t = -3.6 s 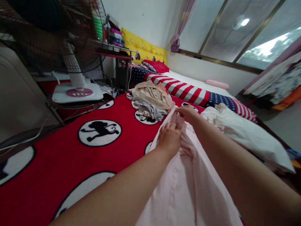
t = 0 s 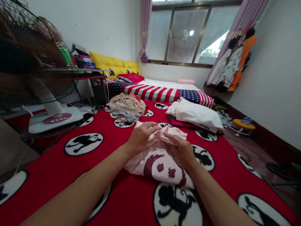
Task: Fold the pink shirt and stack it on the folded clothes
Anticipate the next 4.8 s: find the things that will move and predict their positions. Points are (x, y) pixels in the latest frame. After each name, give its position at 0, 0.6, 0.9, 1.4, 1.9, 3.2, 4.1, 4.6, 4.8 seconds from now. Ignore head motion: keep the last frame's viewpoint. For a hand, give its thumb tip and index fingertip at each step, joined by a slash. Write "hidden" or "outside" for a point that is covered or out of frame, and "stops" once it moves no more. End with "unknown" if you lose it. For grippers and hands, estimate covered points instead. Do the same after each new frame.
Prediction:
left hand: (158, 138)/(162, 128) (154, 134)/(156, 134) (157, 131)/(155, 130) (158, 135)/(162, 131) (138, 124)/(133, 131) (139, 134)/(134, 138) (152, 143)/(149, 128) (141, 136)/(142, 130) (129, 126)/(132, 125)
right hand: (168, 142)/(164, 134) (165, 143)/(160, 138) (168, 140)/(162, 139) (166, 143)/(163, 142) (186, 132)/(188, 128) (147, 116)/(148, 113) (157, 140)/(160, 130) (145, 170)/(145, 153) (148, 169)/(145, 157)

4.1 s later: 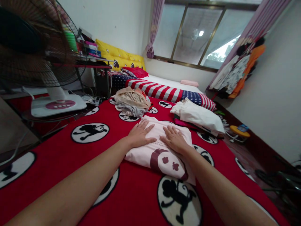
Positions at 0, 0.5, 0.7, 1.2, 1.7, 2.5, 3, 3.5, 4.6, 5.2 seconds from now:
pink printed shirt: (162, 149) (162, 146) (162, 146) (173, 122) (174, 134) (177, 151) (175, 152) (176, 152) (174, 147) (201, 89)
left hand: (157, 139)/(154, 125) (148, 131)/(149, 126) (137, 120)/(139, 119) (133, 118)/(135, 117) (132, 116)/(135, 118) (151, 169)/(153, 165) (143, 164)/(147, 165) (139, 162)/(145, 169) (157, 123)/(156, 120) (151, 122)/(151, 122)
right hand: (162, 137)/(165, 128) (151, 163)/(151, 148) (153, 163)/(150, 151) (177, 94)/(174, 99) unknown

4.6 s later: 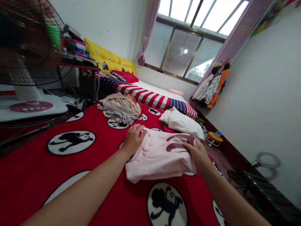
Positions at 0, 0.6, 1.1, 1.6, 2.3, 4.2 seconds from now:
pink printed shirt: (162, 154) (185, 101) (183, 120) stops
bundle of beige and grey clothes: (120, 109) (120, 109) (120, 109) (120, 109) (120, 109) (142, 138)
left hand: (147, 131)/(146, 128) (141, 129)/(140, 129) (141, 134)/(141, 132) (140, 135)/(141, 135) (139, 135)/(141, 133) (163, 144)/(167, 137)
right hand: (182, 142)/(183, 136) (201, 88)/(202, 84) (177, 132)/(178, 129) (149, 152)/(146, 152) (149, 152)/(146, 152) (156, 150)/(152, 155)

